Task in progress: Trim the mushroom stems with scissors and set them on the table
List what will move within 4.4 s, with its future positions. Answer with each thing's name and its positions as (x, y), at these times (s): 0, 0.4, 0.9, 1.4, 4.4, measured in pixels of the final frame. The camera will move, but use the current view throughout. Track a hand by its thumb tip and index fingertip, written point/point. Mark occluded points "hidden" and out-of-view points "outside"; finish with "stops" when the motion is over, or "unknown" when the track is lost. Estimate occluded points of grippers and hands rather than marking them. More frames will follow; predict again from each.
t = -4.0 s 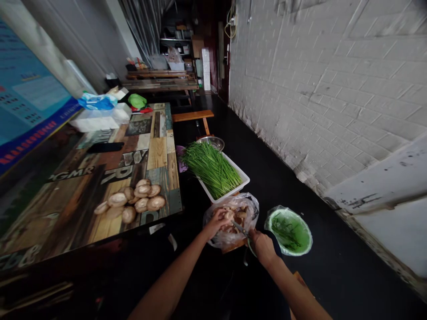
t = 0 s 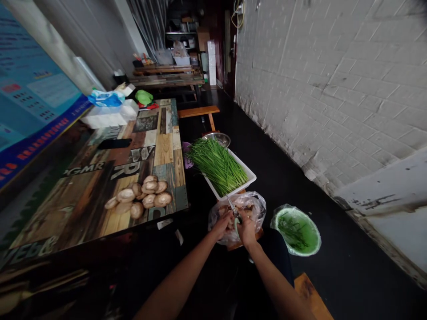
green-handled scissors: (236, 218) (247, 213) (255, 227) (251, 228) (248, 233)
brown mushroom: (231, 221) (226, 219) (135, 183) (126, 194) (126, 194)
left hand: (234, 209)/(236, 216) (235, 217)/(233, 213) (137, 180)/(137, 177) (173, 185)/(175, 182) unknown
right hand: (239, 222)/(236, 211) (249, 219)/(248, 208) (256, 230)/(255, 223) (252, 230)/(251, 224) (257, 238)/(252, 234)

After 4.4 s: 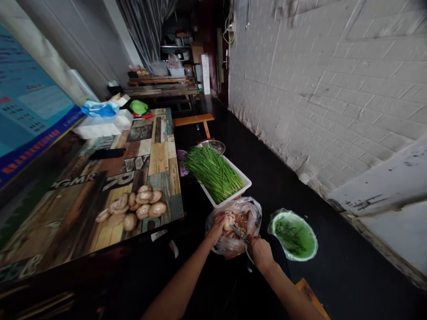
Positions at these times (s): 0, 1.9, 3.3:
right hand: (253, 244)/(248, 240) (256, 236)/(250, 234) unknown

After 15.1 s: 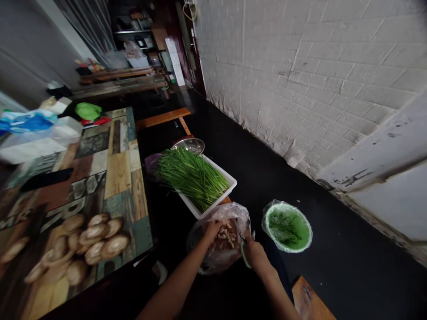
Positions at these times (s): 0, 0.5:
green-handled scissors: (242, 245) (236, 255)
left hand: (224, 219)/(223, 218) (221, 241)/(220, 224)
right hand: (243, 246)/(245, 230) (236, 266)/(238, 247)

